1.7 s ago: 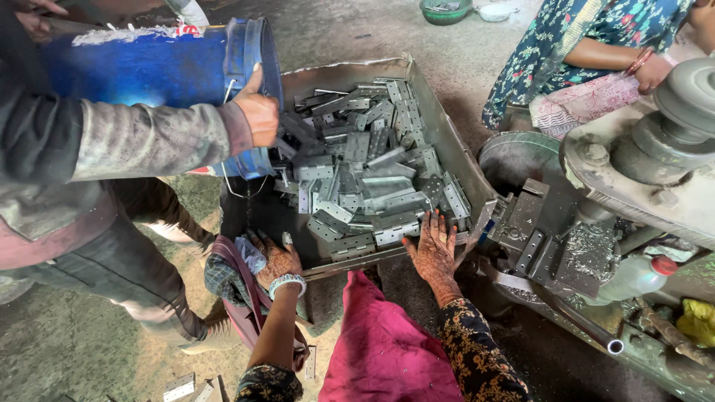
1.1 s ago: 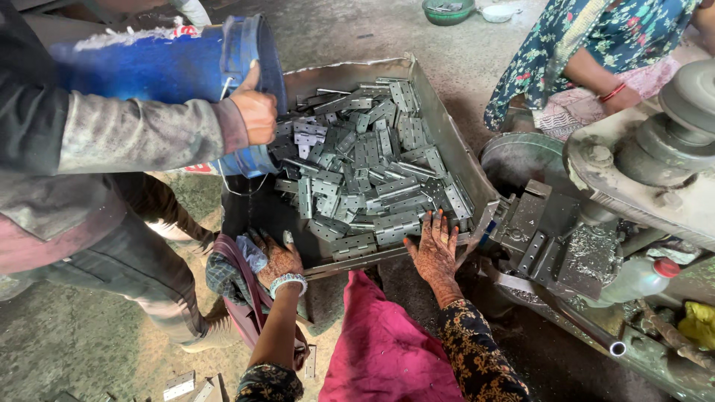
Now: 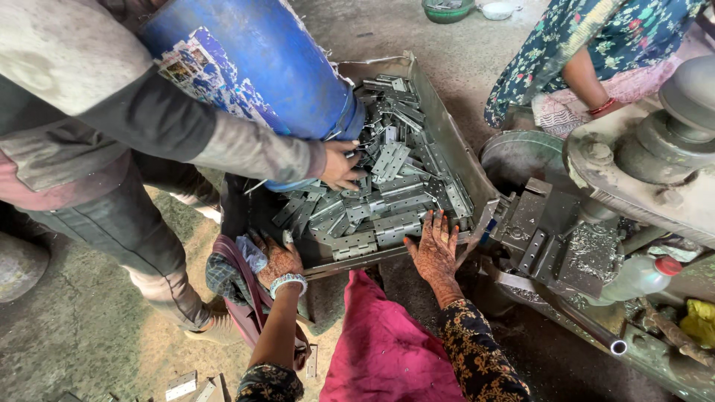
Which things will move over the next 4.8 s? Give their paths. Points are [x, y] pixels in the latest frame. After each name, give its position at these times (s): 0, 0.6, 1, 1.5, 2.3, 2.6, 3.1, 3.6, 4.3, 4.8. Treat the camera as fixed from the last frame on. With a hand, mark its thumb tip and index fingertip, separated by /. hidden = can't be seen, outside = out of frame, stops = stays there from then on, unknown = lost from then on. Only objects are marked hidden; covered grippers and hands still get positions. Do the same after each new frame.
metal pipe lever handle: [580, 319] [580, 319] [580, 319] [580, 319] [580, 319] [580, 319] [580, 319] [580, 319] [580, 319] [552, 300]
left hand: [288, 237]/[258, 227] [288, 237]/[259, 229] [287, 237]/[258, 228] [288, 236]/[258, 227] [287, 233]/[258, 227] [288, 234]/[259, 226] [290, 239]/[262, 228] [294, 237]/[268, 226] [292, 239]/[270, 227] [377, 224]/[374, 201]
right hand: [405, 239]/[432, 211] [406, 239]/[432, 211] [405, 239]/[432, 211] [406, 239]/[433, 211] [407, 238]/[433, 211] [407, 239]/[433, 212] [407, 238]/[433, 211] [410, 237]/[437, 210] [487, 261]/[522, 226] [542, 302]/[557, 306]

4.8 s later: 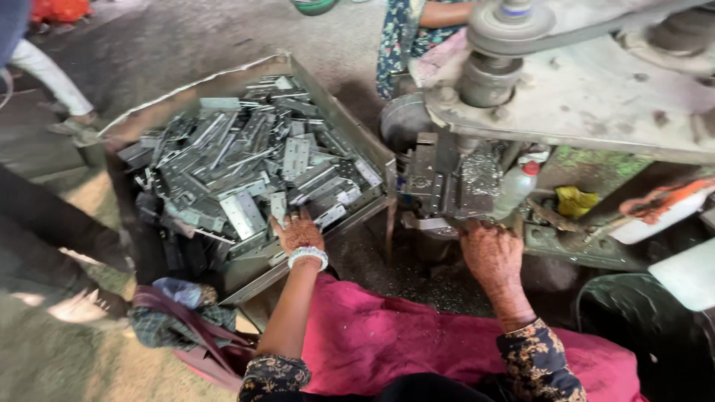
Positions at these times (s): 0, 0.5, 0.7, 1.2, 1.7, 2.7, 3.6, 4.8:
metal pipe lever handle: [467, 228] [461, 262] [463, 264] [468, 261] [468, 261] [471, 268] [477, 270] [470, 264]
steel hinge: [295, 219] [328, 206] [435, 184] [441, 183] [441, 183] [444, 168] hidden hidden
left hand: [308, 219]/[297, 199] [358, 216]/[343, 197] [445, 208]/[438, 189] [450, 205]/[441, 188] [450, 211]/[439, 205] [442, 197]/[443, 185] [414, 212]/[415, 200] [392, 177]/[402, 161]
right hand: [461, 232]/[473, 231] [464, 283]/[478, 261] [474, 282]/[478, 269] [465, 273]/[480, 264] [465, 272]/[481, 261] [470, 287]/[485, 284] [481, 281]/[497, 270] [470, 269]/[482, 260]

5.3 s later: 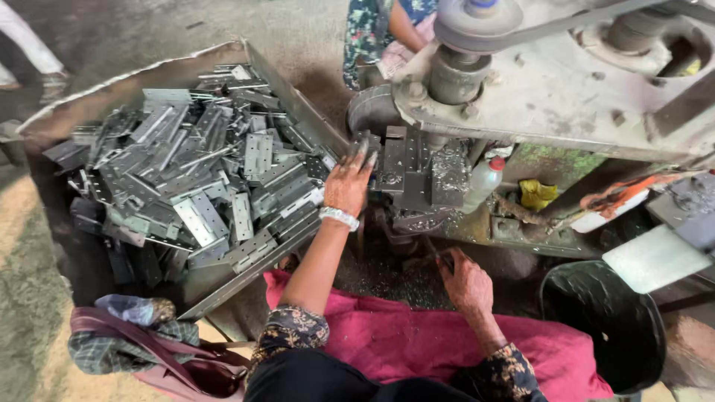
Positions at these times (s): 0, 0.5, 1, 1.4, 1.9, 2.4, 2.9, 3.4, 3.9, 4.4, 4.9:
metal pipe lever handle: [439, 257] [439, 261] [438, 255] [437, 270] [439, 278] [440, 273] [443, 269] [446, 254] [441, 252] [443, 278] [444, 274]
steel hinge: [364, 148] [412, 187] [410, 184] [412, 179] [413, 171] [413, 161] [415, 156] [419, 167] [414, 184] [415, 177] [416, 168]
left hand: [360, 171]/[372, 152] [432, 218]/[419, 195] [419, 211]/[414, 189] [424, 201]/[412, 184] [417, 200]/[416, 186] [418, 189]/[417, 177] [420, 186]/[416, 171] [432, 189]/[429, 180] [426, 211]/[414, 207] [428, 200]/[419, 178] [414, 200]/[418, 186]
right hand: [439, 261]/[450, 254] [435, 266]/[451, 255] [431, 264]/[450, 255] [435, 280]/[451, 276] [437, 278]/[453, 280] [438, 280]/[455, 276] [443, 279]/[459, 263] [448, 252]/[462, 237] [434, 259]/[455, 242] [438, 289]/[454, 285] [440, 284]/[456, 279]

